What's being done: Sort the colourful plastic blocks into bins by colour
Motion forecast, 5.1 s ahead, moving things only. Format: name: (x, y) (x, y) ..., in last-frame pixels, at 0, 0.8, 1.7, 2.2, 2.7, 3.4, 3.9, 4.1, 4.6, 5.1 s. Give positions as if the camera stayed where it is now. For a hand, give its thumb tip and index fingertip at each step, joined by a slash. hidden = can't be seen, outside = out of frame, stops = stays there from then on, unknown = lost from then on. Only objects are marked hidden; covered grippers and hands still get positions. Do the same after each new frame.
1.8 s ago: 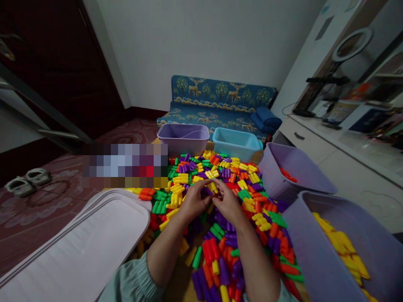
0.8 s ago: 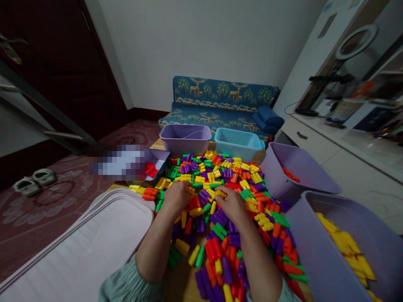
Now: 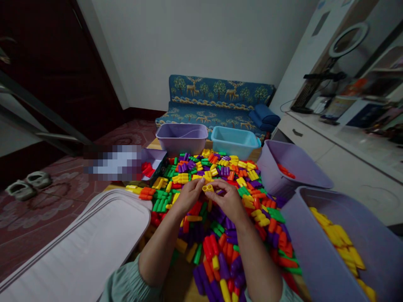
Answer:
joined yellow plastic blocks: (208, 188) (208, 186) (215, 186) (213, 187) (212, 186) (210, 188) (222, 181) (263, 172) (334, 200) (322, 200)
left hand: (208, 179)/(207, 189) (201, 184)/(204, 181) (214, 187)/(217, 179) (212, 183)/(215, 181) (209, 181)/(213, 180) (208, 178)/(206, 176) (212, 183)/(212, 178) (204, 181)/(205, 178) (200, 183)/(203, 179) (202, 201)/(207, 189)
right hand: (207, 191)/(207, 187) (211, 188)/(209, 184) (209, 192)/(212, 184) (207, 191)/(209, 184) (213, 185)/(210, 183) (204, 191)/(204, 184) (218, 181)/(220, 176) (262, 170)/(261, 170) (347, 202)/(336, 191) (348, 207)/(320, 187)

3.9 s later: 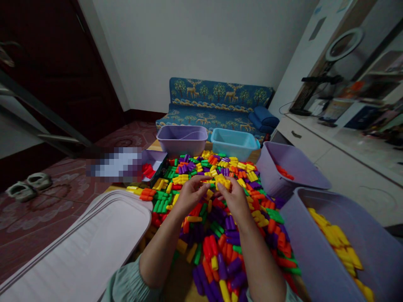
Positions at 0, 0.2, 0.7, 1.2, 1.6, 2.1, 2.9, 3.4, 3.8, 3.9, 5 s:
joined yellow plastic blocks: (222, 182) (261, 173) (330, 200) (319, 200) (318, 216) stops
joined purple plastic blocks: hidden hidden hidden (201, 194) (199, 192) (198, 190) (205, 184) (199, 180) stops
left hand: (212, 184)/(212, 180) (204, 182)/(205, 179) (201, 184)/(203, 180) (202, 202)/(207, 190) (201, 199)/(204, 191) (203, 194)/(206, 188) (212, 185)/(212, 188) (209, 181)/(208, 181) (210, 181)/(208, 183) (210, 182)/(208, 183) (211, 183)/(209, 186)
right hand: (217, 182)/(220, 177) (261, 171)/(260, 172) (344, 203)/(333, 192) (345, 207)/(317, 188) (240, 180)/(239, 181) (216, 203)/(216, 193) (210, 194)/(206, 178) (218, 188)/(215, 179) (227, 203)/(220, 189) (226, 204)/(219, 190) (222, 199)/(217, 188)

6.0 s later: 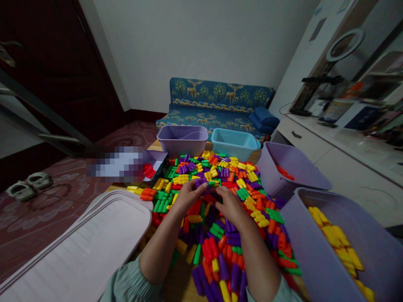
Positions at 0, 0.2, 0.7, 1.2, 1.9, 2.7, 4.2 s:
joined purple plastic blocks: (201, 183) (202, 183) (207, 184) (208, 185) (208, 184) (206, 185) (198, 160)
left hand: (210, 183)/(208, 186) (211, 183)/(208, 187) (211, 182)/(209, 185) (212, 184)/(212, 184) (212, 183)/(211, 186) (210, 181)/(209, 183) (200, 159)/(202, 157)
right hand: (216, 201)/(210, 192) (219, 201)/(213, 193) (214, 190)/(214, 178) (212, 194)/(210, 181) (212, 190)/(208, 187) (214, 185)/(211, 183) (196, 157)/(196, 159)

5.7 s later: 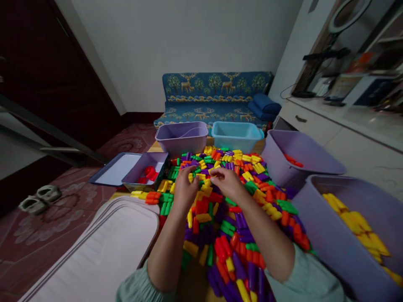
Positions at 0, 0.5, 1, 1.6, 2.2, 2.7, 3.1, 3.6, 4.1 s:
joined yellow plastic blocks: hidden (211, 194) (208, 183) (212, 186) stops
left hand: (198, 176)/(198, 167) (191, 187)/(197, 180) (204, 180)/(202, 174) (212, 184)/(210, 180) (212, 182)/(210, 182) (211, 181)/(214, 183) (212, 182)/(212, 182) stops
right hand: (210, 178)/(207, 174) (217, 198)/(206, 188) (212, 189)/(213, 176) (209, 192)/(211, 180) (209, 188)/(209, 181) (209, 186)/(211, 184) (209, 188)/(211, 181) (209, 186)/(211, 187) (213, 185)/(213, 187)

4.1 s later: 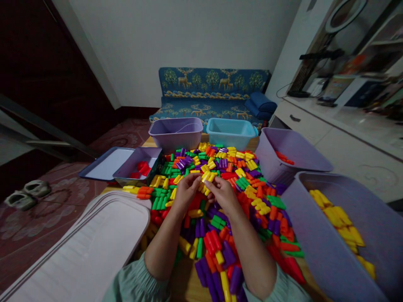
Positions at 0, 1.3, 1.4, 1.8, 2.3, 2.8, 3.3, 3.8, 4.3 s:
joined yellow plastic blocks: (207, 181) (325, 169) (337, 174) (348, 179) hidden hidden hidden hidden hidden
joined red plastic blocks: hidden hidden hidden hidden (219, 197) (219, 195) (218, 193) (208, 176) (207, 180)
left hand: (203, 177)/(203, 176) (205, 182)/(204, 183) (205, 183)/(204, 183) (205, 183)/(204, 184) (202, 186)/(203, 185) (199, 200)/(207, 195) (201, 197)/(206, 191) (206, 175)/(206, 180) (211, 179)/(213, 181)
right hand: (205, 180)/(206, 183) (320, 166)/(316, 162) (334, 172)/(331, 167) (341, 183)/(348, 181) (315, 166)/(312, 163) (220, 202)/(216, 191) (219, 198)/(217, 191) (205, 181)/(210, 170) (208, 184)/(206, 173)

